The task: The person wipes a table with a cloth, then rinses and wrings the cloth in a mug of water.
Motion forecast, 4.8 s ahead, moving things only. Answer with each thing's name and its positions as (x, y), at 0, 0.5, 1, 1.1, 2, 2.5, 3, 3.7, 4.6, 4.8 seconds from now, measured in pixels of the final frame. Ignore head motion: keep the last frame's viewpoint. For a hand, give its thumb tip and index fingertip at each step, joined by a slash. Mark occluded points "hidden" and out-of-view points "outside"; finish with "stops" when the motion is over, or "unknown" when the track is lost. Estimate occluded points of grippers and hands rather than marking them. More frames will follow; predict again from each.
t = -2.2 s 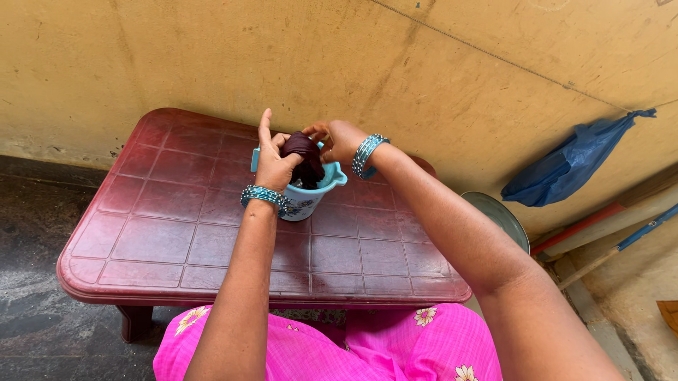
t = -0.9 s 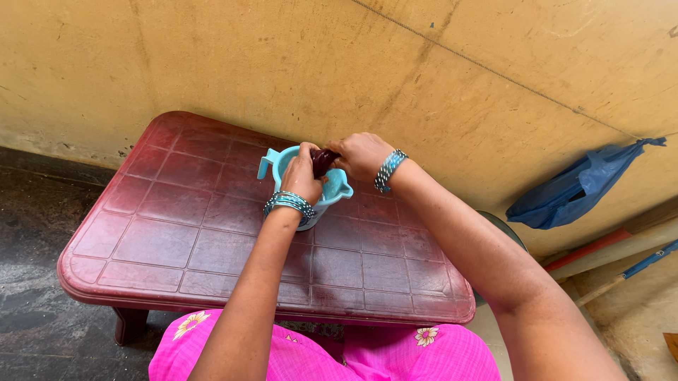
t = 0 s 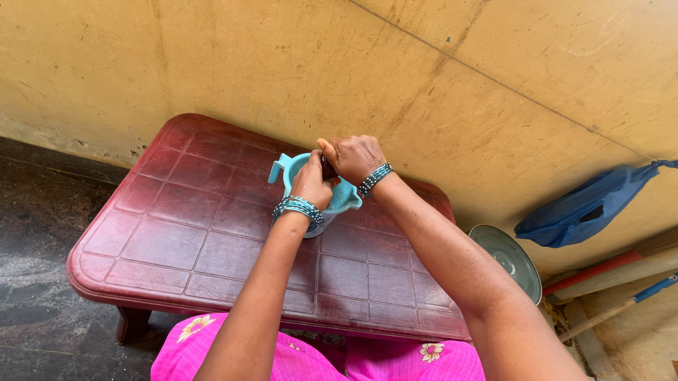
dark maroon cloth: (327, 168) (332, 168) (326, 159) (322, 163) (326, 168) (331, 166) (334, 174) (339, 141) (334, 152) (329, 157)
left hand: (335, 180)/(323, 157) (329, 177)/(324, 164) (335, 169)/(321, 150) (336, 169)/(326, 149) (324, 174)/(322, 162) (322, 174)/(323, 163) (325, 167)/(318, 143) (341, 193)/(324, 167) (340, 160)/(342, 163) (338, 154)/(342, 158)
right hand: (320, 143)/(340, 160) (328, 139)/(340, 160) (334, 143)/(326, 128) (324, 163)/(315, 134) (326, 140)/(336, 157) (332, 140)/(338, 155) (354, 132)/(364, 156) (377, 93)/(383, 121) (364, 144)/(356, 160) (351, 160)/(349, 168)

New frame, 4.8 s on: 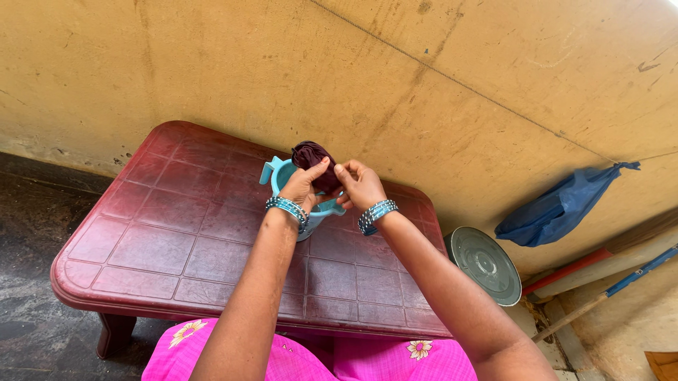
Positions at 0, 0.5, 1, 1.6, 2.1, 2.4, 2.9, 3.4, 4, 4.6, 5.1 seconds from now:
dark maroon cloth: (316, 164) (321, 163) (323, 181) (316, 180) (357, 169) (332, 171) (319, 179) (336, 162) (369, 176) (323, 174) (350, 158)
left hand: (324, 162)/(329, 165) (325, 156)/(333, 156) (338, 173)/(335, 179) (338, 183)/(331, 179) (364, 172)/(366, 173) (342, 190)/(329, 195) (321, 195)/(308, 180) (349, 184)/(337, 179) (374, 185)/(368, 190) (326, 186)/(313, 171) (355, 185)/(346, 181)
right hand: (338, 167)/(336, 175) (339, 134)/(307, 148) (307, 153)/(313, 158) (299, 165)/(308, 165) (380, 109)/(335, 102) (331, 124)/(319, 120) (324, 137)/(318, 135) (364, 121)/(342, 123) (377, 109)/(368, 118) (336, 134)/(330, 137) (385, 111)/(355, 114)

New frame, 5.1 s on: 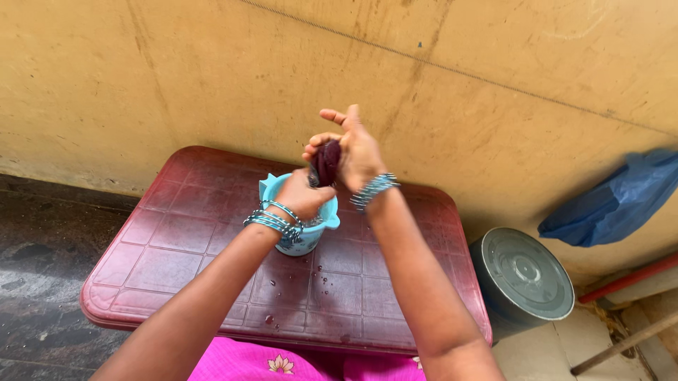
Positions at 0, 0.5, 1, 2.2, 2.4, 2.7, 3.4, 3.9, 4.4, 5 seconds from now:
dark maroon cloth: (325, 163) (330, 181) (315, 184) (310, 178) (291, 174) (304, 182) (322, 197) (361, 230) (333, 189) (318, 182)
left hand: (334, 191)/(325, 187) (355, 198)/(347, 195) (315, 198)/(301, 176) (311, 186)/(329, 189) (299, 176)/(308, 175) (316, 196)/(325, 193) (334, 215)/(320, 203) (360, 248)/(372, 260) (352, 210)/(346, 206) (319, 195)/(307, 173)
right hand: (354, 109)/(328, 116) (332, 110)/(323, 125) (332, 136)/(325, 143) (359, 153)/(344, 167) (350, 166)/(332, 179) (374, 152)/(355, 144) (316, 149)/(307, 142) (387, 146)/(316, 145) (325, 130)/(319, 129) (325, 137)/(320, 136)

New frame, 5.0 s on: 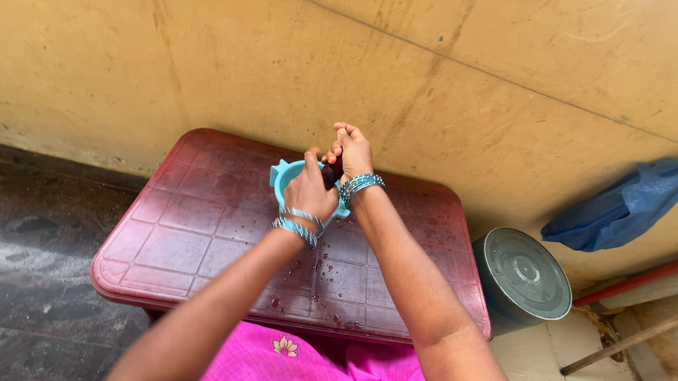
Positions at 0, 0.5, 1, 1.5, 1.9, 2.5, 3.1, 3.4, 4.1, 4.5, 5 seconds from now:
dark maroon cloth: (332, 173) (358, 180) (388, 239) (329, 179) (334, 174) (331, 185) (338, 171) (341, 172) (323, 177) (331, 158) (335, 173)
left hand: (331, 185)/(321, 162) (377, 198)/(370, 203) (403, 243)/(400, 253) (332, 188)/(323, 184) (336, 192)/(329, 189) (333, 191)/(325, 189) (335, 162)/(331, 151) (338, 160)/(335, 152) (313, 153)/(344, 154) (316, 165)/(347, 160) (354, 179)/(358, 179)
right hand: (341, 128)/(336, 127) (408, 125)/(372, 122) (418, 140)/(396, 153) (351, 127)/(341, 138) (344, 130)/(333, 136) (338, 175)/(342, 172) (325, 192)/(333, 180) (327, 190)/(333, 179) (342, 186)/(340, 190) (354, 160)/(344, 164) (394, 152)/(371, 145)

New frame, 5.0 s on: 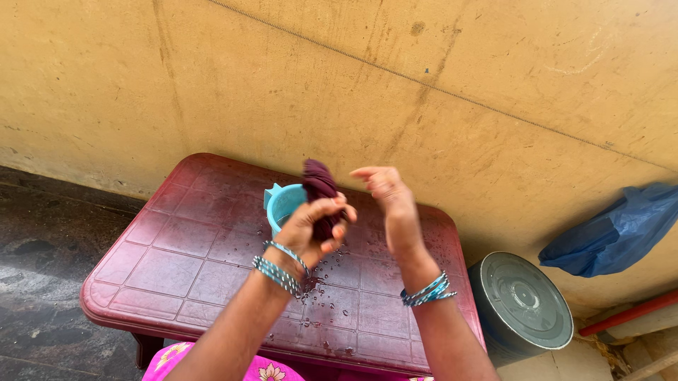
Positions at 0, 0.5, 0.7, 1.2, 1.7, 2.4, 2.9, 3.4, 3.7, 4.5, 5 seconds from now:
dark maroon cloth: (320, 195) (368, 286) (335, 221) (320, 187) (323, 185) (362, 213) (371, 249) (325, 182) (322, 184) (352, 216) (398, 229)
left hand: (339, 201)/(343, 201) (381, 288)/(380, 297) (348, 235)/(340, 235) (319, 198)/(310, 192) (322, 196)/(314, 187) (366, 244)/(368, 248) (381, 266)/(367, 261) (328, 189)/(314, 171) (323, 192)/(309, 167) (346, 209)/(338, 197) (375, 243)/(365, 205)
right hand: (378, 174)/(356, 168) (396, 189)/(372, 184) (326, 156)/(322, 166) (340, 141)/(333, 145) (349, 145)/(341, 146) (390, 141)/(346, 136) (367, 168)/(356, 181) (346, 137)/(338, 140) (345, 142)/(337, 143) (375, 218)/(364, 212) (411, 242)/(407, 224)

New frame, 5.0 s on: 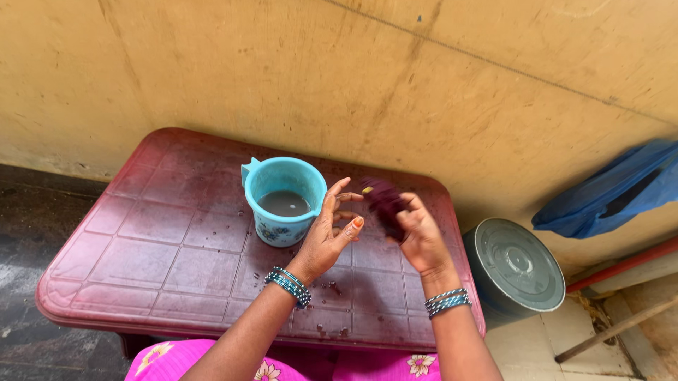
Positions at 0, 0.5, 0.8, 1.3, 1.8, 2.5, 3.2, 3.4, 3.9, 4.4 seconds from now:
dark maroon cloth: (386, 206) (390, 212) (377, 212) (353, 237) (356, 226) (399, 211) (386, 216) (402, 209) (394, 216) (361, 213)
left hand: (361, 223)/(348, 183) (358, 231)/(356, 199) (359, 232)/(354, 200) (347, 215)/(355, 222) (344, 213)/(350, 223) (363, 227)/(355, 211) (356, 218)/(348, 228) (358, 219)/(352, 229) (342, 207)/(335, 216) (344, 198)/(338, 209)
right hand: (400, 220)/(394, 200) (407, 198)/(403, 202) (407, 196)/(399, 204) (392, 208)/(393, 195) (373, 226)/(374, 210) (425, 191)/(419, 189) (417, 191)/(414, 195) (450, 183)/(445, 186) (433, 189)/(429, 190) (377, 238)/(384, 231)

